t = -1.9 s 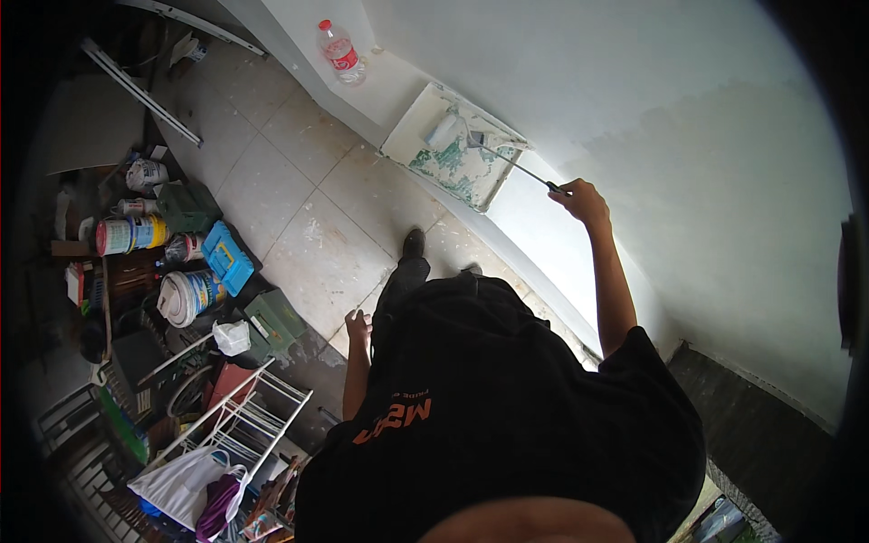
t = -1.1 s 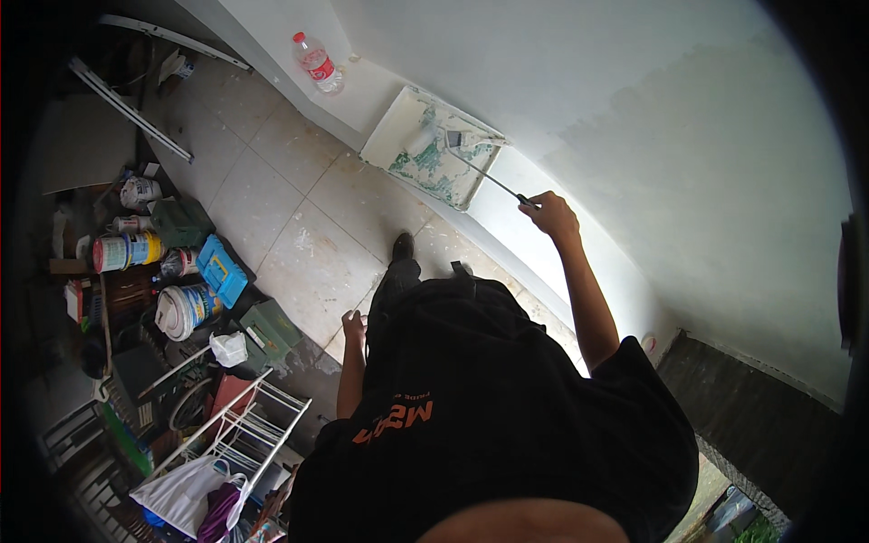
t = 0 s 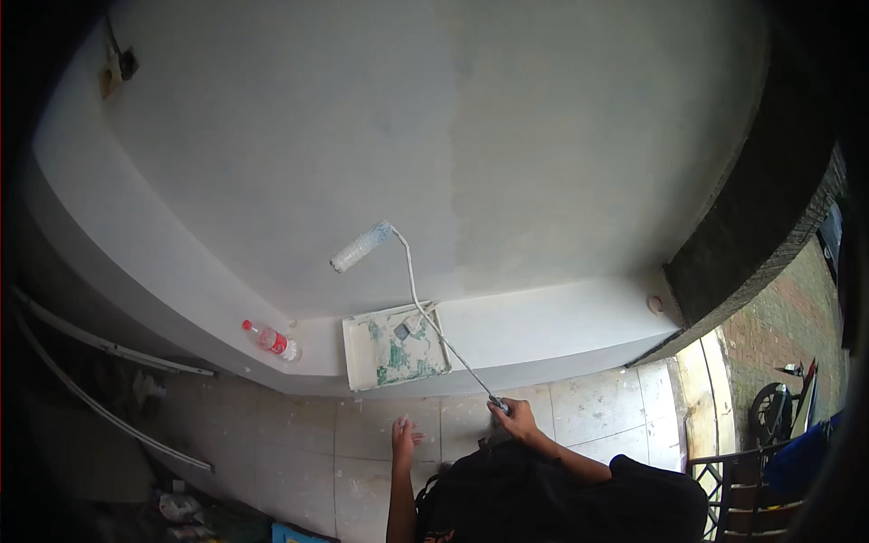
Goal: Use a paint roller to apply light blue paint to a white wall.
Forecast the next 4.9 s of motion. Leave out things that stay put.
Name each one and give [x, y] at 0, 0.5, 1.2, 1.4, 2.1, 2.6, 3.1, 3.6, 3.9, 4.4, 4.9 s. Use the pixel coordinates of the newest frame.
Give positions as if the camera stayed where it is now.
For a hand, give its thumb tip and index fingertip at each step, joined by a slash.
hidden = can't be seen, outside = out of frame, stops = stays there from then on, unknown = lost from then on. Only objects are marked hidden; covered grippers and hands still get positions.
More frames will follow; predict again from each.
long-handled paint roller: [425, 316] [479, 240] outside outside outside outside [478, 24] outside [485, 145] [485, 58] [479, 78]
left hand: [409, 419]/[408, 416] [516, 442]/[518, 408] [497, 151]/[477, 124] [498, 66]/[472, 60] [521, 31]/[511, 41] [522, 72]/[515, 84] [515, 168]/[504, 153] [517, 132]/[512, 146] [511, 280]/[506, 287] [522, 218]/[517, 237] [504, 244]/[498, 249]
right hand: [493, 404]/[503, 412] [516, 402]/[510, 402] [455, 83]/[462, 47] outside outside outside [483, 98]/[490, 73] [483, 54]/[489, 33] [487, 223]/[494, 198] [495, 147]/[501, 124] [477, 174]/[483, 149]

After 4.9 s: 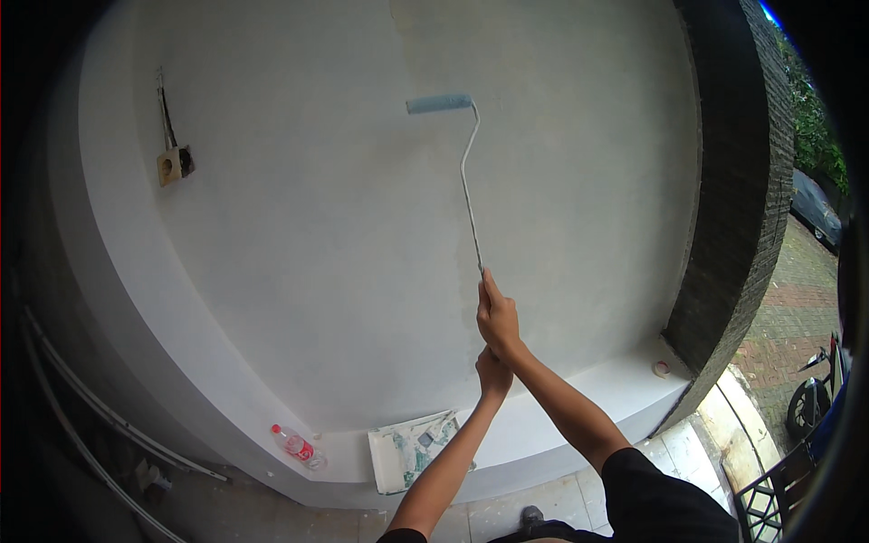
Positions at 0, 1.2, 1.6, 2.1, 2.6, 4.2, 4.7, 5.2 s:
long-handled paint roller: [470, 212] [481, 330] [482, 210] [494, 327] [487, 340] [444, 156] [458, 259] [465, 231]
left hand: [507, 342]/[504, 349] [507, 429]/[509, 440] [521, 331]/[523, 345] [533, 423]/[533, 434] [526, 433]/[528, 443] [486, 272]/[490, 291] [500, 366]/[499, 380] [502, 350]/[503, 366]
right hand: [478, 289]/[480, 268] [485, 389]/[488, 371] [493, 279]/[495, 261] [506, 386]/[509, 366] [503, 395]/[505, 378] [460, 235]/[460, 203] [474, 325]/[475, 297] [477, 306]/[479, 274]

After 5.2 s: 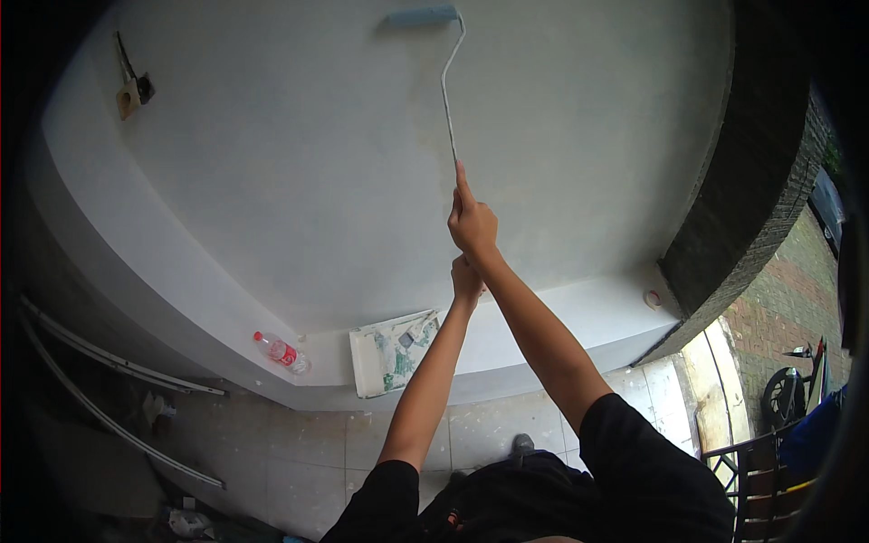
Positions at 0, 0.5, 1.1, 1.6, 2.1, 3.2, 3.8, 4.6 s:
long-handled paint roller: [448, 121] [479, 275] [483, 272] [471, 251] [472, 268] [450, 241] [473, 241] [479, 258]
left hand: [484, 252]/[484, 269] [509, 372]/[508, 385] [510, 370]/[510, 386] [507, 359]/[507, 373] [506, 373]/[506, 386] [490, 351]/[488, 352] [490, 350]/[491, 362] [510, 377]/[508, 385]
right hand: [458, 202]/[461, 168] [486, 333]/[489, 307] [488, 332]/[491, 306] [484, 318]/[487, 290] [486, 335]/[490, 305] [470, 309]/[471, 280] [471, 306]/[475, 282] [484, 322]/[487, 302]

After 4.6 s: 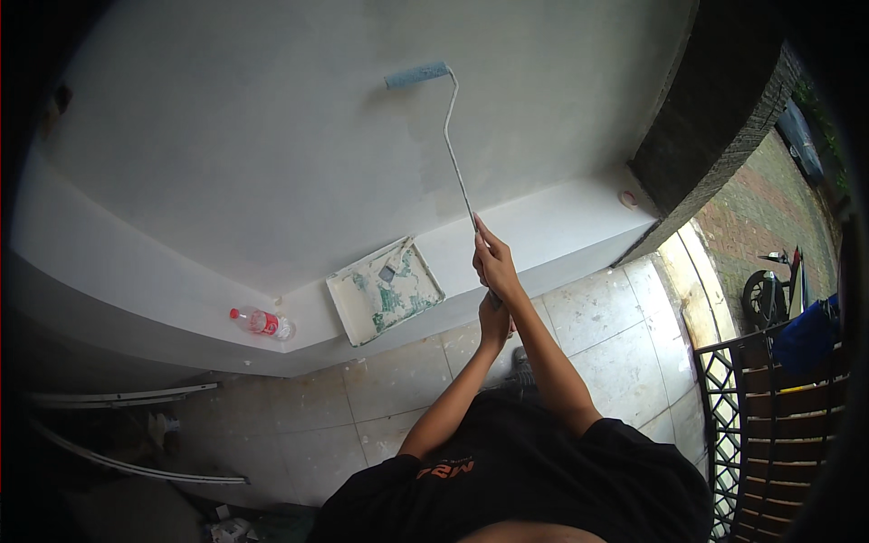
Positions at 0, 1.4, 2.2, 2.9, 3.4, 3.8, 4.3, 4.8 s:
long-handled paint roller: [456, 171] [455, 197] [452, 198] [446, 179] [458, 225] [444, 177] [449, 178] [465, 242]
left hand: [510, 291]/[510, 300] [513, 294]/[511, 297] [494, 288]/[495, 292] [497, 281]/[494, 283] [506, 321]/[505, 328] [503, 288]/[497, 282] [499, 286]/[493, 287] [514, 337]/[511, 338]
right hand: [475, 236]/[473, 216] [477, 253]/[476, 229] [465, 249]/[465, 226] [463, 234]/[464, 210] [473, 275]/[474, 252] [465, 239]/[466, 215] [466, 238]/[467, 214] [479, 288]/[480, 266]

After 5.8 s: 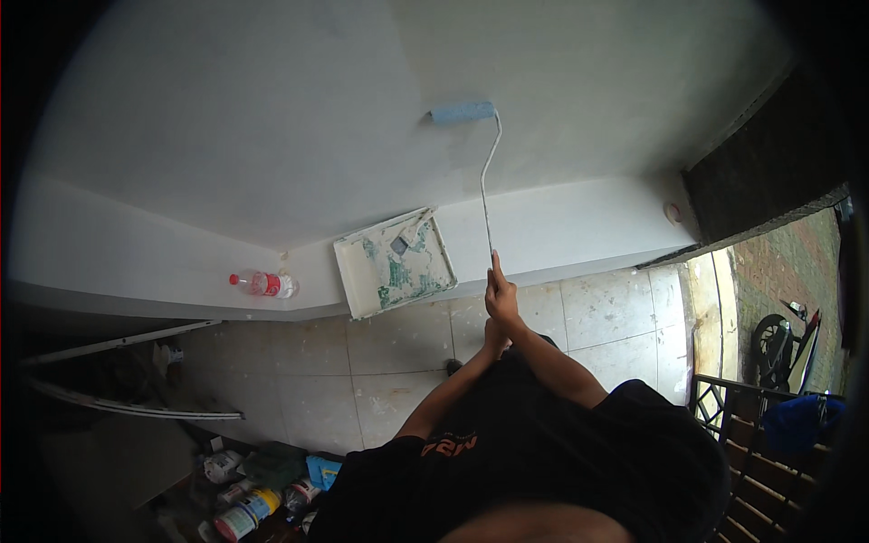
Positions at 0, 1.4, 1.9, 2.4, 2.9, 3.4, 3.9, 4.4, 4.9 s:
long-handled paint roller: [486, 214] [432, 243] [434, 244] [431, 247] [424, 246] [429, 234] [424, 235] [427, 242] [415, 243]
left hand: [519, 307]/[512, 306] [400, 385]/[403, 385] [441, 410]/[444, 409] [427, 387]/[429, 388] [416, 392]/[420, 391] [427, 404]/[430, 403] [430, 404]/[434, 403] [433, 409]/[436, 407] [427, 401]/[431, 399]
right hand: [491, 275]/[498, 250] [461, 237]/[461, 237] [467, 235]/[468, 237] [465, 241]/[467, 242] [456, 239]/[459, 238] [463, 220]/[464, 220] [454, 220]/[455, 223] [458, 228]/[458, 231] [444, 231]/[445, 233]

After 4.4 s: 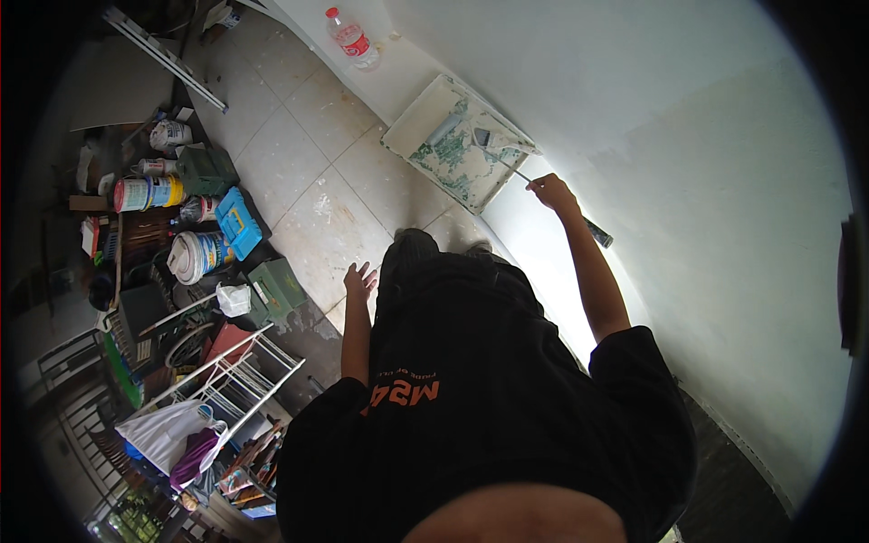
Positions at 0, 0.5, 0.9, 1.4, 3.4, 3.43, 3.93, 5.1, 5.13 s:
long-handled paint roller: [502, 163] [495, 153] [506, 165] [504, 174] [513, 148] [513, 148] [511, 191] [567, 278] [562, 280]
left hand: [352, 262]/[355, 262] [355, 253]/[359, 253] [355, 260]/[362, 261] [358, 251]/[363, 251] [345, 255]/[348, 255] [345, 250]/[348, 249] [395, 159]/[400, 162] [582, 256]/[576, 277] [577, 256]/[571, 276]
right hand: [533, 187]/[530, 188] [523, 176]/[522, 177] [533, 190]/[531, 190] [533, 202]/[531, 203] [537, 170]/[538, 176] [534, 171]/[535, 176] [521, 259]/[518, 260] [446, 397]/[476, 381] [448, 404]/[478, 388]

